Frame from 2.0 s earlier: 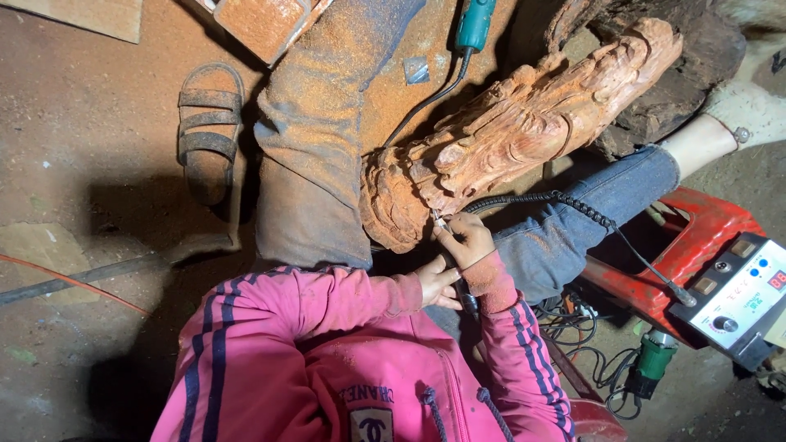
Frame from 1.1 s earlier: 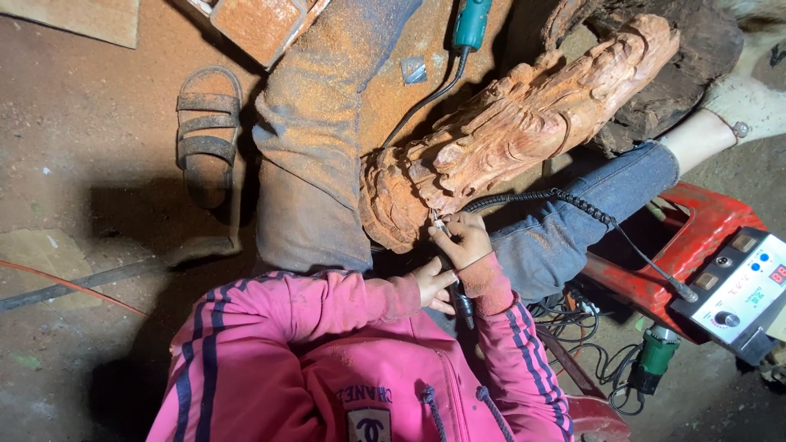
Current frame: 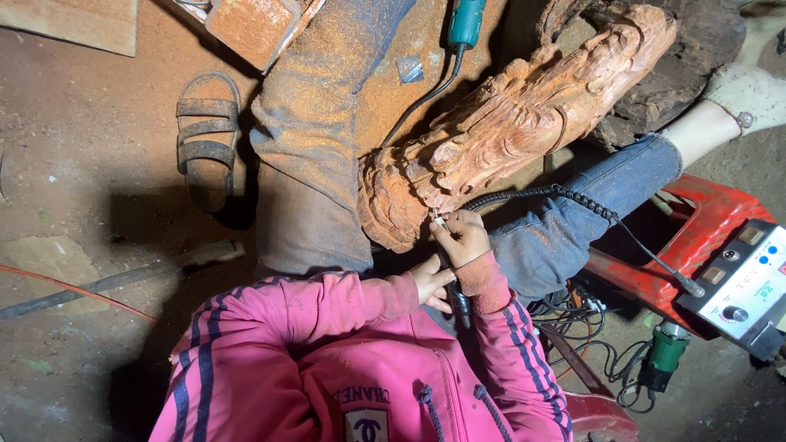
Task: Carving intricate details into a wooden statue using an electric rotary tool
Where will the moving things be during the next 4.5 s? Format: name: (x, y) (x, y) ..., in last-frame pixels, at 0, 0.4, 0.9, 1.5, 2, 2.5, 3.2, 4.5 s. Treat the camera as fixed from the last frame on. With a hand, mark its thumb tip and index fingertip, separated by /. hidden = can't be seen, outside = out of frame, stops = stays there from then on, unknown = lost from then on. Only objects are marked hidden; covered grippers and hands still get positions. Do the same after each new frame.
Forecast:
black rotary carving handpiece: (451, 268) (450, 267) (449, 265) (451, 264) (454, 263) (459, 260) (459, 267) (430, 261)
left hand: (455, 273)/(444, 256) (456, 274)/(441, 256) (457, 273)/(446, 257) (459, 273)/(451, 255) (460, 273)/(455, 256) (466, 272)/(467, 257) (463, 275)/(459, 260) (430, 275)/(419, 269)

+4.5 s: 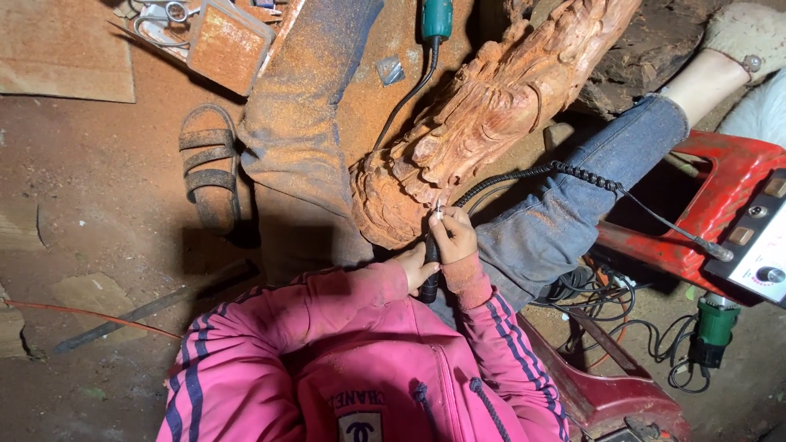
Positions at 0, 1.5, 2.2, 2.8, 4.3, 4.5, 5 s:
black rotary carving handpiece: (432, 254) (430, 245) (447, 247) (443, 245) (416, 260) stops
left hand: (436, 268)/(426, 263) (449, 259)/(434, 254) (448, 263)/(450, 247) (445, 254)/(441, 237) (419, 275)/(417, 259) (425, 269)/(423, 257) (411, 264)/(411, 243)
right hand: (431, 220)/(434, 240) (437, 211)/(437, 236) (442, 222)/(452, 229) (442, 220)/(452, 226) (419, 224)/(426, 243) (417, 217)/(422, 238) (440, 217)/(440, 236)

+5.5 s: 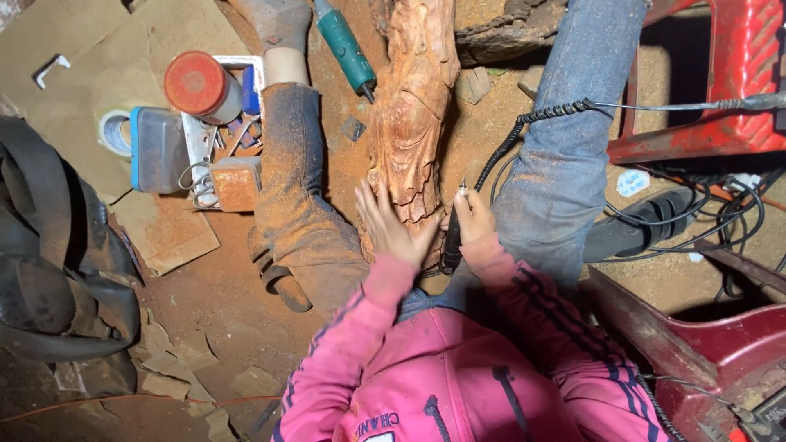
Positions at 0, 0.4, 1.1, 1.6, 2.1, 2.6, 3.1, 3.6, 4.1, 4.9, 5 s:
black rotary carving handpiece: (454, 231) (462, 225) (436, 235) (412, 236) (399, 256) (416, 242) (395, 259) (369, 254) stops
carved wooden statue: (410, 120) (407, 118) (367, 130) (321, 121) stops
left hand: (441, 216)/(387, 177) (417, 193)/(367, 155) (369, 200)/(331, 147) (346, 217)/(340, 214) (420, 268)/(400, 241) (454, 266)/(440, 241) (415, 271)/(412, 254) (371, 271)/(380, 262) (376, 267)/(383, 263) stops
right hand: (461, 193)/(451, 206) (467, 190)/(454, 203) (426, 213)/(424, 229) (395, 213)/(399, 232) (370, 233)/(389, 243) (373, 238)/(399, 234) (364, 234)/(381, 247) (366, 228)/(379, 243) (372, 223)/(381, 237) (366, 220)/(378, 234) (368, 219)/(380, 232)

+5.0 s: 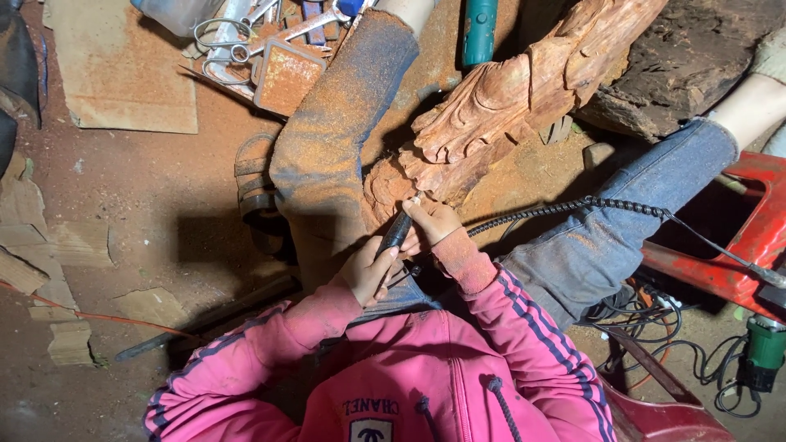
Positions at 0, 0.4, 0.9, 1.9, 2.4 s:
black rotary carving handpiece: (395, 235) (424, 260) (445, 264) (446, 263) (461, 271)
left hand: (391, 250)/(395, 255) (430, 276)/(434, 278) (452, 271)/(450, 264) (449, 262)/(455, 264) (465, 268)/(469, 273)
right hand: (410, 201)/(410, 220) (414, 227)/(429, 245) (427, 218)/(447, 237) (429, 212)/(447, 231) (436, 221)/(452, 235)

